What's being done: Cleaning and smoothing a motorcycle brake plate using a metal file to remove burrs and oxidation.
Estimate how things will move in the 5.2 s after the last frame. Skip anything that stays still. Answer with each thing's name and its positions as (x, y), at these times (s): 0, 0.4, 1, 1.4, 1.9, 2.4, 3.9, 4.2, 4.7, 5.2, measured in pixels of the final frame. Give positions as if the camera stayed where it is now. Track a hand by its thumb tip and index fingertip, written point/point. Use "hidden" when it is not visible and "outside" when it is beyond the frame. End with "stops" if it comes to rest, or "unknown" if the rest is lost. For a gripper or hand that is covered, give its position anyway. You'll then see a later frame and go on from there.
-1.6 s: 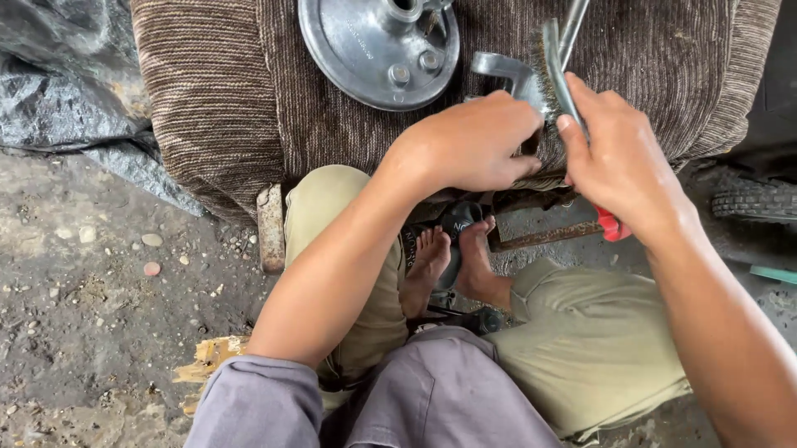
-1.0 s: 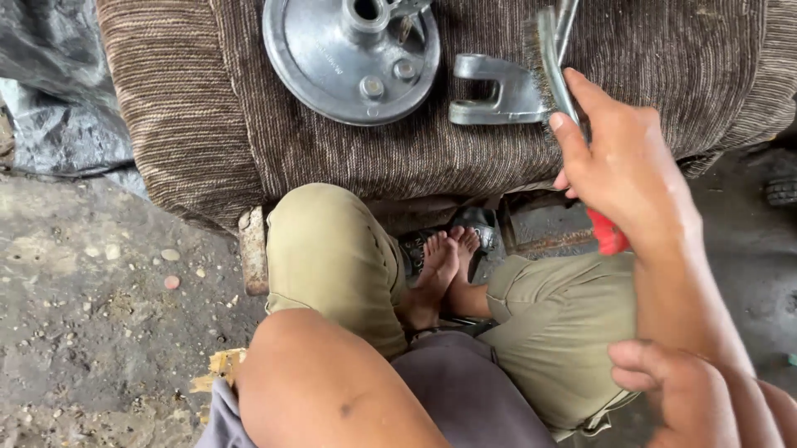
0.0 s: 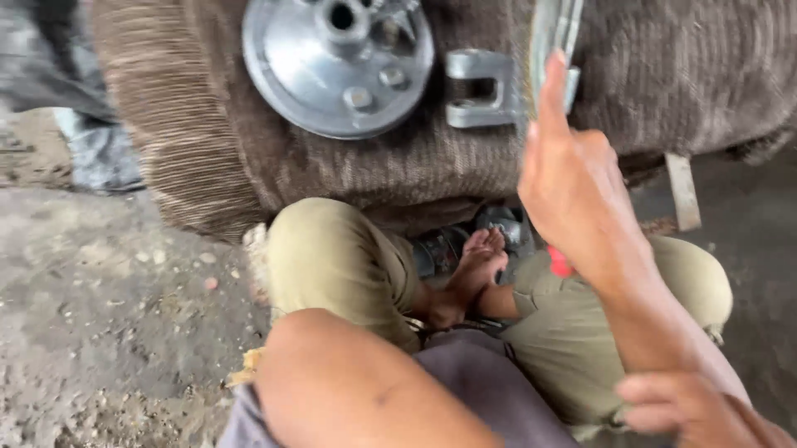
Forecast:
wire brush with red handle: (545, 124) (519, 130) (552, 134) (542, 135) (535, 137) (527, 142) (528, 140) (518, 132) (536, 129) (545, 124)
forked metal arm with axle shaft: (513, 90) (513, 90) (507, 81) (496, 81) (489, 78) (480, 81) (481, 96) (474, 93) (478, 90) (487, 82)
left hand: (628, 271)/(607, 288) (588, 194)/(558, 193) (447, 127)/(459, 35) (434, 127)/(437, 54) (415, 71)/(428, 71) (409, 75)/(403, 69) (407, 71)/(418, 87) (405, 82)/(415, 88) (422, 74)/(432, 82) (421, 88)/(423, 87)
right hand: (535, 146)/(566, 66) (515, 195)/(520, 169) (558, 126)/(564, 41) (551, 120)/(549, 49) (543, 119)/(542, 49) (523, 139)/(535, 54) (522, 115)/(518, 55) (519, 108)/(512, 46) (522, 106)/(534, 56) (520, 117)/(548, 61)

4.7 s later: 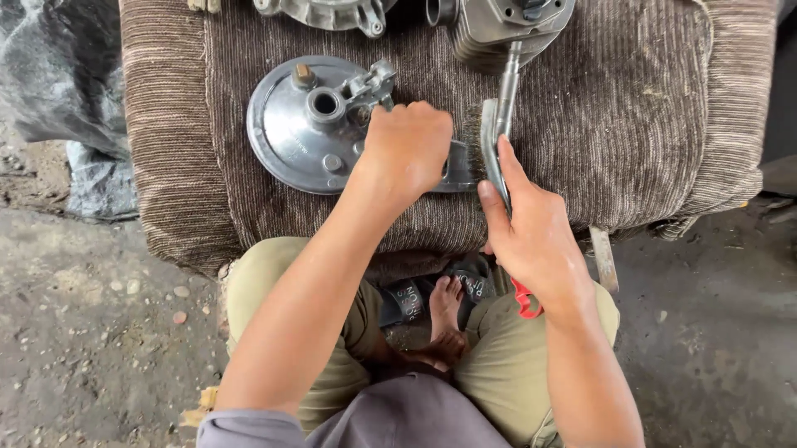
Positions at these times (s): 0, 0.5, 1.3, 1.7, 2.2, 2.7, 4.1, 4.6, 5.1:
wire brush with red handle: (502, 205) (513, 200) (503, 201) (508, 211) (514, 221) (519, 231) (521, 217) (520, 201) (526, 204)
forked metal arm with axle shaft: (462, 167) (469, 161) (466, 152) (473, 155) (479, 160) (483, 159) stops
left hand: (416, 151)/(424, 158) (414, 163)/(416, 162) (424, 119)/(426, 117) (430, 132)/(414, 139) (438, 161)/(432, 132) (433, 174)/(435, 128) (432, 194)/(434, 125) (433, 195)/(434, 125) (434, 198)/(438, 119)
right hand: (488, 188)/(502, 149) (491, 194)/(516, 151) (485, 201)/(516, 156) (508, 222)/(512, 173) (516, 250)/(541, 186) (508, 263)/(540, 208) (518, 238)/(539, 186) (518, 225)/(539, 172) (515, 229)/(545, 174)

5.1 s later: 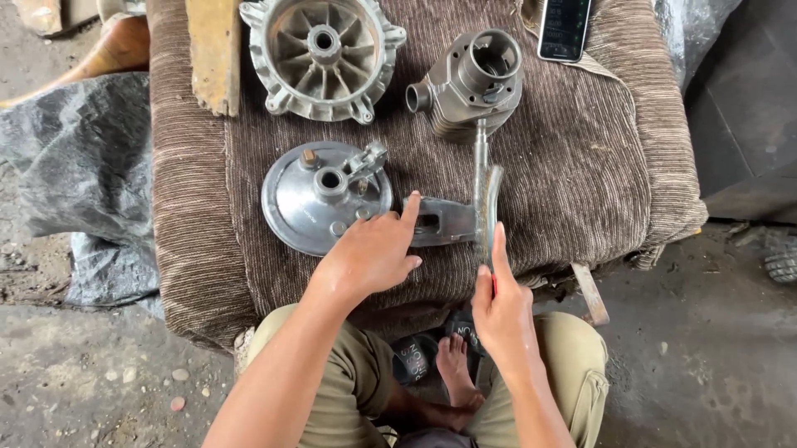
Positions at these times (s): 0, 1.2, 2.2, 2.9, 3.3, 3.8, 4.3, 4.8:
wire brush with red handle: (489, 255) (486, 279) (480, 245) (481, 269) (483, 249) (484, 269) (483, 295) (485, 303)
right hand: (485, 277)/(501, 228) (487, 295)/(492, 249) (481, 265)/(487, 219) (482, 285)/(488, 240) (480, 274)/(494, 225) (483, 284)/(491, 240) (484, 305)/(490, 260) (482, 316)/(491, 270)

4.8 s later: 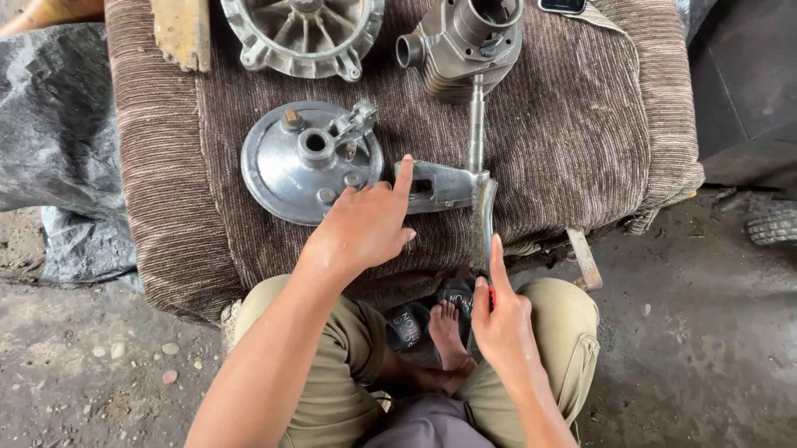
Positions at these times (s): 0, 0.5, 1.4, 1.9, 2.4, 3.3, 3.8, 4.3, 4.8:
wire brush with red handle: (487, 268) (485, 271) (484, 209) (489, 212) (484, 234) (484, 241) (480, 198) (499, 232) (486, 210)
right hand: (484, 281)/(494, 234) (482, 280)/(492, 235) (480, 228)/(492, 179) (481, 228)/(497, 180) (483, 246)/(494, 199) (481, 254)/(490, 205) (477, 219)/(488, 171) (490, 249)/(513, 205) (475, 227)/(499, 181)

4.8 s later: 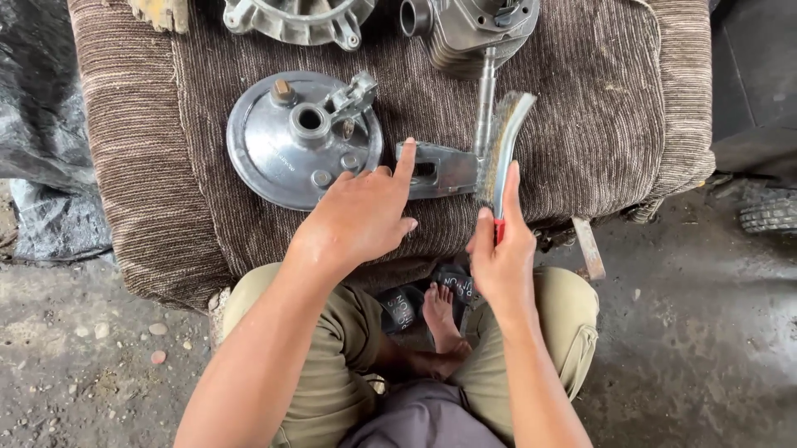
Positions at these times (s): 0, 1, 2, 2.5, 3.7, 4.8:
wire brush with red handle: (499, 195) (495, 248) (465, 257) (469, 267) (451, 212) (449, 197)
right hand: (487, 213)/(516, 165) (489, 253)/(514, 208) (465, 269)/(472, 219) (465, 275)/(476, 226) (452, 234)/(464, 181) (444, 220)/(463, 165)

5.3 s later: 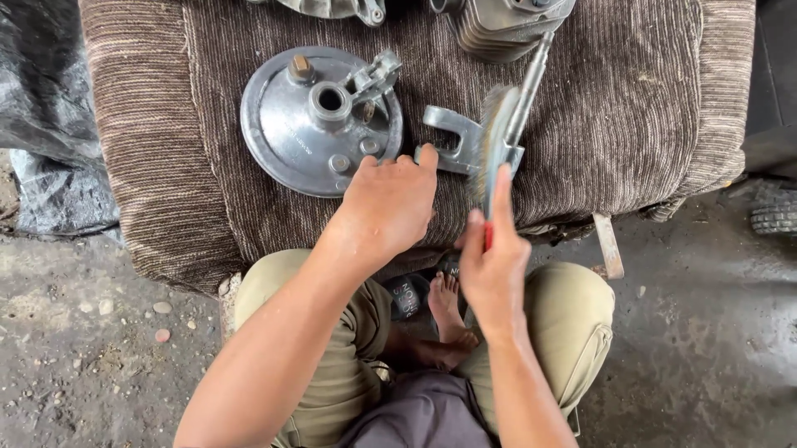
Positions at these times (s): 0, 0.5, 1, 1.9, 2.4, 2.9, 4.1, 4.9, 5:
wire brush with red handle: (489, 193) (514, 199) (489, 242) (500, 188) (505, 186) (501, 188) (472, 230) (475, 208) (486, 177)
left hand: (421, 210)/(420, 149) (423, 181)/(433, 168) (418, 196)/(432, 222) (414, 204)/(429, 223) (415, 206)/(426, 222) (417, 205)/(425, 217) (411, 213)/(422, 203) stops
right hand: (480, 215)/(511, 164) (501, 215)/(536, 172) (484, 255)/(508, 211) (497, 214)/(516, 164) (497, 207)/(526, 154) (492, 210)/(516, 157) (465, 251)/(485, 195) (470, 228)/(493, 174) (480, 200)/(503, 143)

